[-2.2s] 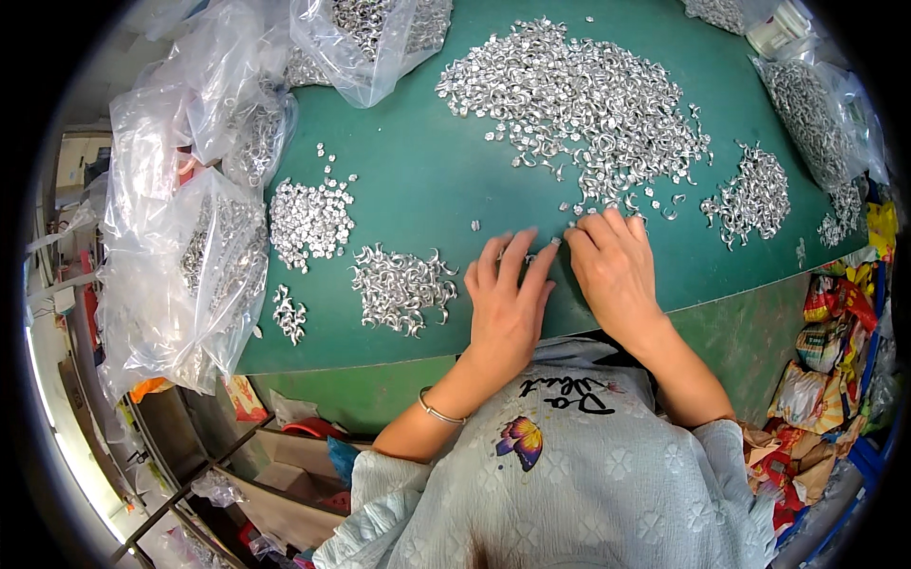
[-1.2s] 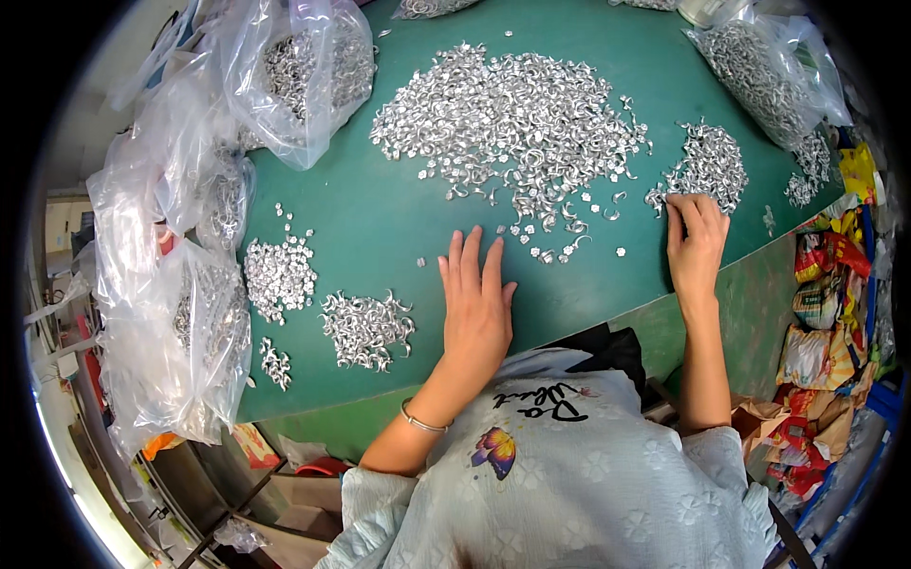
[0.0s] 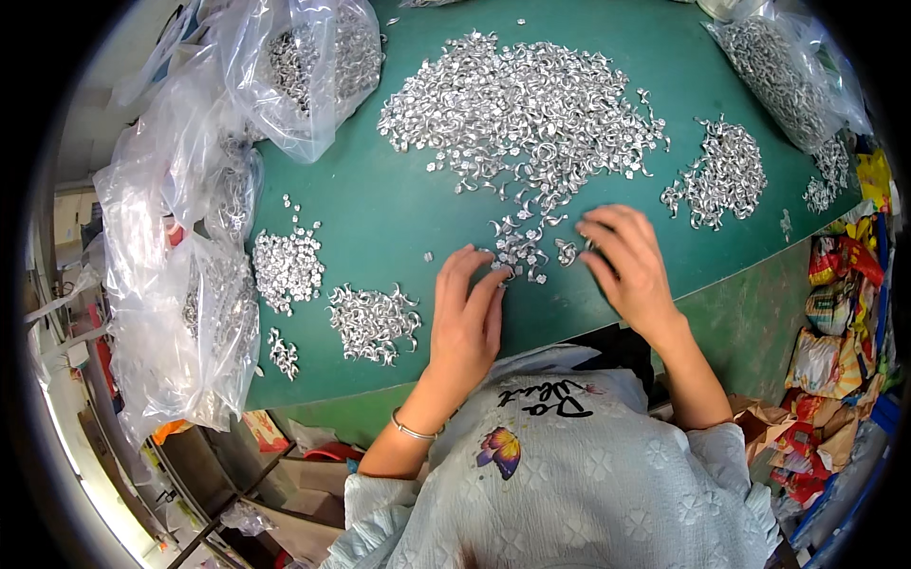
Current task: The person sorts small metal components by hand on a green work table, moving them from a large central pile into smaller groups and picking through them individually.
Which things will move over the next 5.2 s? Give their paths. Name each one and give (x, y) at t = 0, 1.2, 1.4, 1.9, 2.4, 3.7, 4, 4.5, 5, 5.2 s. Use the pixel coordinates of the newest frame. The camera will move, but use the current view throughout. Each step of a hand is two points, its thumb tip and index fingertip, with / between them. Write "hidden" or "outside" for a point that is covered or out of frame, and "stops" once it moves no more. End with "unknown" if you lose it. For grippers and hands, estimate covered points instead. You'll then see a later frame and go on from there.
small bunch of silver metal pieces: (518, 249) (502, 244) (506, 241) (489, 246) (473, 256) (492, 239) (487, 270) stops
left hand: (499, 294)/(512, 263) (500, 288)/(501, 263) (512, 278)/(511, 245) (501, 274)/(499, 241) (515, 301)/(508, 271) (503, 280)/(504, 234) (476, 297)/(481, 270) (499, 295)/(497, 269) (502, 298)/(493, 269) (511, 297)/(498, 267)
right hand: (583, 263)/(578, 237) (554, 252)/(556, 231) (564, 236)/(565, 225) (568, 239)/(565, 225) (552, 254)/(552, 242) (596, 224)/(604, 185) (535, 286)/(519, 260) (542, 235)/(536, 223) (631, 205)/(632, 201) (553, 237)/(546, 227)

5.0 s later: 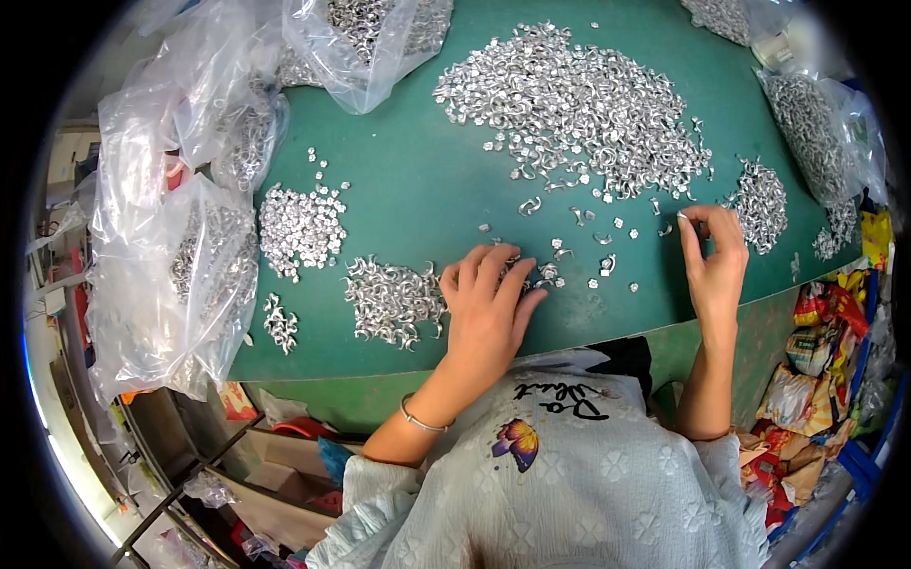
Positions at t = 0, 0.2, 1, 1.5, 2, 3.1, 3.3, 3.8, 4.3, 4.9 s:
small bunch of silver metal pieces: (520, 267) (523, 264) hidden hidden hidden (509, 265) (509, 268) (508, 266) (517, 257) (504, 255)
curved silver metal piece: hidden hidden hidden hidden hidden hidden hidden (551, 271) (567, 254) (510, 295)
left hand: (533, 292)/(532, 262) (541, 293)/(537, 261) (516, 239)/(524, 193) (513, 241)/(522, 210) (525, 246)/(527, 233) (514, 284)/(516, 246) (510, 290)/(509, 253) (506, 296)/(503, 260) (515, 275)/(514, 247) (508, 314)/(504, 281)
right hand: (672, 224)/(674, 221) (596, 241)/(593, 229) (732, 220)/(737, 207) (562, 223)/(567, 214) (594, 220)/(600, 213) (608, 266)/(608, 234) (582, 268)/(574, 242) (567, 270)/(557, 255) (564, 258)/(556, 253) (510, 292)/(500, 293)

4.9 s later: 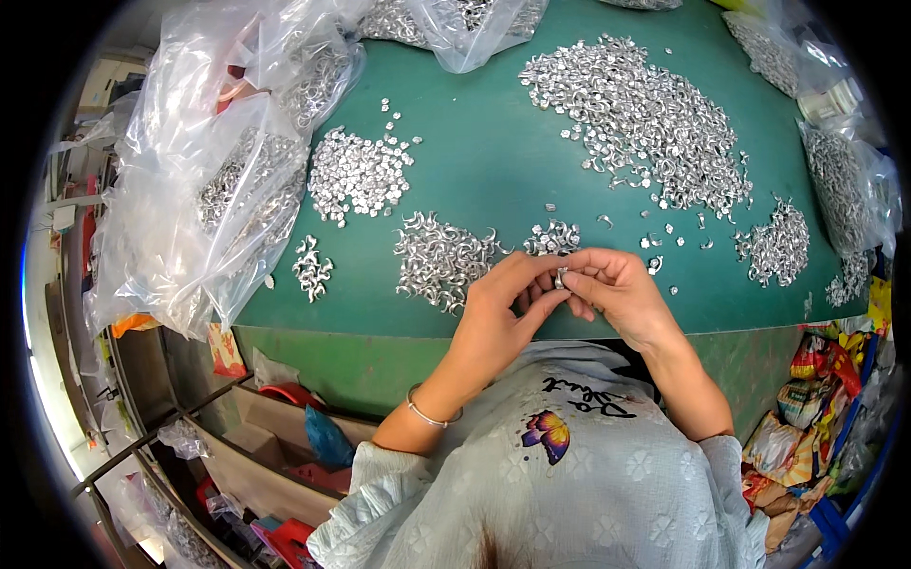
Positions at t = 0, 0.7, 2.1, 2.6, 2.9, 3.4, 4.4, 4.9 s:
small bunch of silver metal pieces: (552, 239) (552, 239) (555, 244) (498, 255) hidden hidden hidden hidden
curved silver metal piece: (561, 277) (767, 248) hidden hidden hidden hidden hidden hidden
left hand: (556, 297)/(559, 263) (555, 284)/(563, 236) (549, 280)/(558, 243) (501, 275)/(495, 247) (519, 270)/(519, 240) (499, 278)/(492, 253) (495, 267)/(493, 256) (520, 176)/(522, 158)
right hand: (561, 275)/(549, 275) (761, 246)/(765, 242) (592, 274)/(601, 249) (577, 251)/(579, 220) (557, 261)/(546, 233) (546, 263)/(545, 241) (534, 201)/(534, 189) (610, 217)/(606, 188)

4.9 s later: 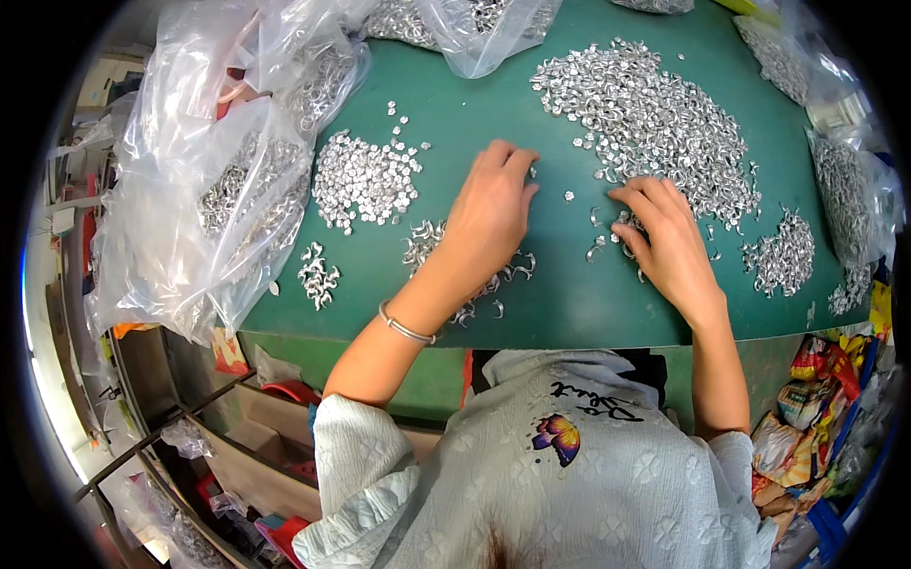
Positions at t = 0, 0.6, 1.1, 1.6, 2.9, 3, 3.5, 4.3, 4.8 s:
curved silver metal piece: hidden hidden hidden hidden (630, 289) (621, 295) (735, 275) hidden hidden
left hand: (530, 184)/(533, 166) (576, 278)/(592, 250) (558, 262)/(577, 236) (548, 275)/(557, 253) (595, 286)/(608, 255) (596, 287)/(612, 256) (648, 293)/(670, 261) (632, 229)/(643, 205) (639, 315)/(656, 274)
right hand: (620, 227)/(617, 198) (618, 269)/(622, 231) (629, 271)/(635, 260) (623, 272)/(627, 253) (632, 299)/(636, 280) (626, 306)/(631, 290) (733, 278)/(740, 278) (699, 241)/(703, 232) (658, 299)/(666, 280)

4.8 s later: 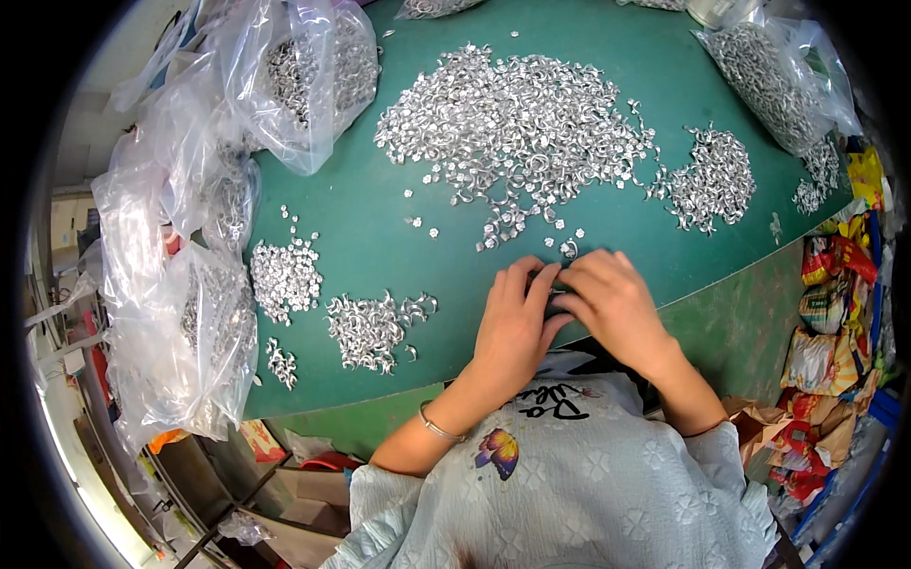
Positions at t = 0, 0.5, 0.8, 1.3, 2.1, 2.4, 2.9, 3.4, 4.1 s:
curved silver metal piece: hidden (592, 245) (790, 160) hidden hidden hidden hidden hidden hidden
left hand: (559, 311)/(556, 267) (467, 318)/(476, 298) (428, 321)/(434, 294) (495, 276)/(486, 227) (508, 275)/(496, 237) (493, 271)/(488, 237) (496, 258)/(503, 239) (485, 248)/(491, 235) (444, 295)/(445, 283)
right hand: (569, 290)/(568, 269) (603, 234)/(610, 227) (781, 158)/(790, 165) (669, 205)/(672, 174) (551, 227)/(538, 197) (560, 234)/(556, 215) (564, 240)/(564, 225) (535, 277)/(533, 265) (519, 290)/(517, 278)

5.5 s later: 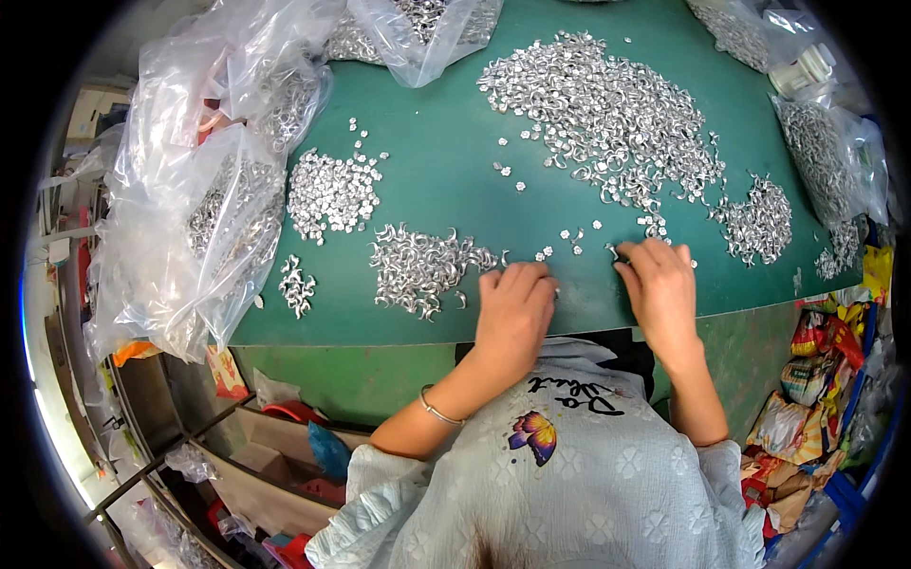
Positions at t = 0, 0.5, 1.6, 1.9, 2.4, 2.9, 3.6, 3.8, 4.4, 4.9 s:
curved silver metal piece: (612, 252) (586, 280) (589, 278) (592, 270) (596, 268) (591, 272) (704, 249) (728, 244) hidden hidden
left hand: (546, 297)/(555, 284) (569, 295)/(575, 276) (552, 256)/(566, 227) (564, 264)/(571, 232) (565, 304)/(566, 263) (562, 297)/(563, 271) (508, 278)/(515, 248) (500, 263)/(506, 240) (596, 236)/(601, 205) (625, 228)/(633, 205)
right hand: (621, 267)/(625, 255) (594, 277)/(593, 265) (598, 287)/(600, 269) (613, 278)/(607, 272) (613, 274)/(607, 253) (595, 294)/(599, 261) (695, 281)/(702, 274) (723, 255)/(730, 248) (633, 249)/(642, 238) (683, 221)/(688, 214)

